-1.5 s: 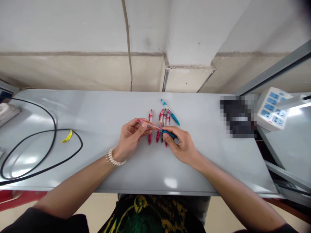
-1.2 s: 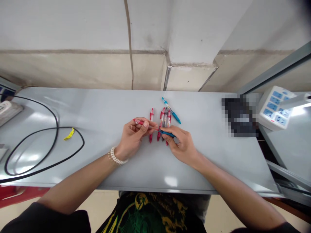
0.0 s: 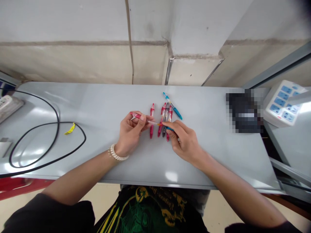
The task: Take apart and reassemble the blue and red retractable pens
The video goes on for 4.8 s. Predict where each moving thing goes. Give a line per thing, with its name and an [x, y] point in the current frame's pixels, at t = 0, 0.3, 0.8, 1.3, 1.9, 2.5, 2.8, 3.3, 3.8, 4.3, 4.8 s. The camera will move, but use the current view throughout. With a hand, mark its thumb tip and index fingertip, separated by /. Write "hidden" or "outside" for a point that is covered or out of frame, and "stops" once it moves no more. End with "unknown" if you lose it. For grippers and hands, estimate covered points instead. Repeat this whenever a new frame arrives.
red-topped pen with blue grip: [152, 122] [155, 126] [154, 125] [154, 125] [151, 127] [116, 120] [116, 105] [119, 106] [115, 115] stops
blue retractable pen: [173, 106] [173, 106] [173, 106] [173, 106] [173, 106] [173, 106] [173, 107] [176, 107] [157, 122] [153, 125] [154, 124]
left hand: [148, 116]/[144, 117] [152, 120]/[148, 121] [151, 119]/[146, 121] [150, 119]/[146, 121] [150, 117]/[148, 119] [106, 92]/[110, 110] [125, 102]/[118, 101] [127, 106]/[124, 102] [147, 122]/[150, 117] [148, 118]/[147, 118] [147, 116]/[146, 116]
right hand: [170, 131]/[162, 126] [169, 133]/[164, 130] [165, 130]/[166, 121] [166, 131]/[170, 120] [161, 138]/[158, 135] [168, 130]/[166, 133] [179, 117]/[179, 108] [190, 109]/[185, 107] [173, 124]/[169, 123] [170, 132]/[157, 127] [164, 131]/[162, 122]

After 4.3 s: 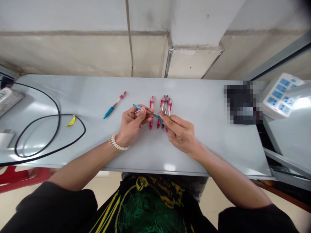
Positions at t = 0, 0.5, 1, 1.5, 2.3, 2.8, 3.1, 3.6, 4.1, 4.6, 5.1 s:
blue retractable pen: [153, 115] [154, 113] [156, 115] [152, 110] [152, 111] [156, 117] [153, 113] [153, 113] [152, 117] [150, 129] [128, 116]
left hand: [147, 108]/[147, 109] [146, 106]/[146, 107] [148, 107]/[148, 109] [143, 101]/[143, 105] [141, 102]/[138, 103] [151, 111]/[145, 110] [148, 108]/[143, 108] [147, 108]/[143, 108] [148, 107]/[147, 109] [153, 116]/[159, 122] [118, 87]/[121, 113]
right hand: [169, 122]/[157, 117] [163, 121]/[161, 113] [161, 123]/[159, 115] [175, 118]/[161, 115] [173, 120]/[161, 118] [167, 121]/[164, 117] [165, 120]/[168, 109] [164, 122]/[163, 116] [161, 125]/[158, 122] [152, 136]/[156, 138] [162, 125]/[162, 128]

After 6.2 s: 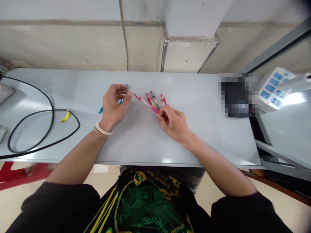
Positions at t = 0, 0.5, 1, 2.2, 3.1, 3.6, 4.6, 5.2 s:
left hand: [133, 93]/[129, 88] [144, 102]/[143, 103] [142, 101]/[141, 103] [146, 103]/[145, 105] [135, 94]/[136, 97] [135, 94]/[135, 97] [144, 101]/[139, 103] [148, 106]/[143, 107]
right hand: [158, 114]/[158, 117] [158, 116]/[152, 117] [157, 114]/[151, 108] [155, 115]/[150, 107] [166, 109]/[157, 106] [166, 109]/[158, 106] [161, 115]/[153, 110] [159, 114]/[157, 115]

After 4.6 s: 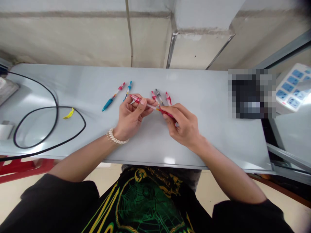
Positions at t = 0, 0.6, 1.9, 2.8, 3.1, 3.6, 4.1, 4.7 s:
red retractable pen: [153, 107] [156, 110] [154, 110] [156, 111] stops
left hand: [149, 100]/[143, 102] [154, 105]/[148, 106] [153, 105]/[146, 105] [155, 106]/[149, 106] [157, 108]/[150, 106] [161, 116]/[150, 106] [161, 116]/[150, 107] [158, 111]/[151, 105]
right hand: [167, 115]/[159, 110] [165, 114]/[162, 115] [161, 117]/[154, 108] [161, 121]/[157, 107] [164, 117]/[160, 108] stops

